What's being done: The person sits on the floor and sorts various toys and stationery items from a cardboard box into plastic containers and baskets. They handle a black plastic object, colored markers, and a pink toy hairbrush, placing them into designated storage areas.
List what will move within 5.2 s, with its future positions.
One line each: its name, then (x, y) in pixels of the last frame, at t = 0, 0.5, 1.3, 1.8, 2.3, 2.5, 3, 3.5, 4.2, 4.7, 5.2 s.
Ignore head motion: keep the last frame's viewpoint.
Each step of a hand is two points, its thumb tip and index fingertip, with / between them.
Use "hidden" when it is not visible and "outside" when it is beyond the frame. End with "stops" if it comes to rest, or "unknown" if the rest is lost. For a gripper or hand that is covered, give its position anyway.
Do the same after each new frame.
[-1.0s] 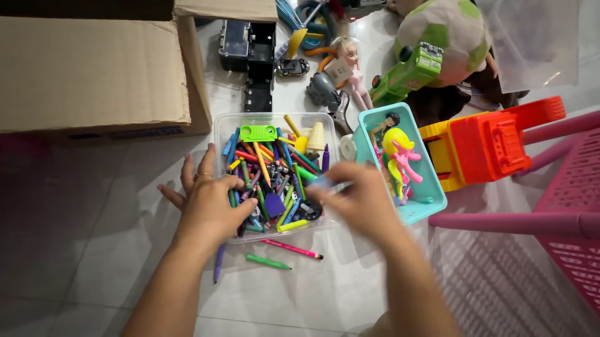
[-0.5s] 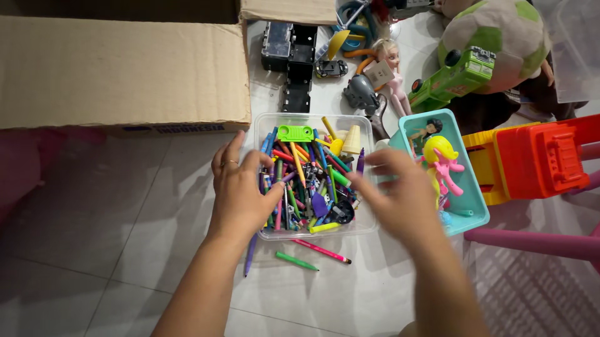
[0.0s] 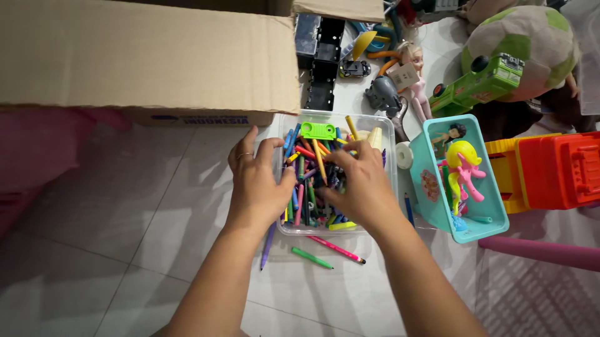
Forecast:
small black plastic piece: hidden (358, 194) (469, 216) (469, 216) (469, 216) (469, 216) hidden hidden hidden hidden hidden
purple plastic piece: (348, 201) (348, 201) (349, 206) (359, 199) (363, 202) (362, 207) (474, 214) stops
white and blue toy vehicle: hidden hidden hidden hidden hidden hidden hidden hidden hidden (341, 196) (354, 189)
left hand: (289, 171)/(280, 144) (311, 176)/(312, 159) (311, 208)/(303, 170) (303, 201)/(303, 175) (311, 223)/(312, 206) (311, 223)/(310, 213) (327, 195)/(322, 187) (342, 205)/(338, 181) (312, 172)/(309, 160) stops
right hand: (322, 189)/(328, 153) (372, 182)/(361, 185) (346, 211)/(356, 196) (366, 207)/(362, 191) (360, 218)/(365, 199) (356, 218)/(365, 204) (457, 211)/(485, 189) (362, 198)/(357, 191) (336, 208)/(342, 199) (339, 202)/(345, 195) (359, 205)/(368, 183)

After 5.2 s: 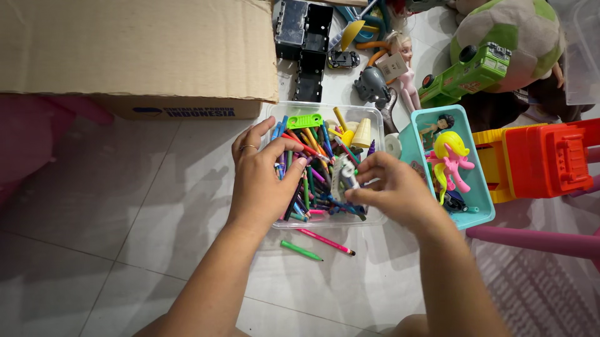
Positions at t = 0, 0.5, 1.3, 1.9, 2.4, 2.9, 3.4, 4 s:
white and blue toy vehicle: (345, 180) (337, 149) (218, 155) (210, 173) stops
left hand: (303, 163)/(299, 152) (332, 166)/(330, 152) (222, 164)/(202, 149) (290, 171)/(288, 157) (290, 182)/(291, 162) (291, 180)/(290, 159) stops
right hand: (350, 196)/(359, 173) (367, 161)/(366, 139) (335, 168)/(342, 160) (301, 182)/(309, 174) (302, 181)/(303, 173) (303, 187)/(305, 176) (356, 186)/(359, 174) (367, 191)/(370, 175)

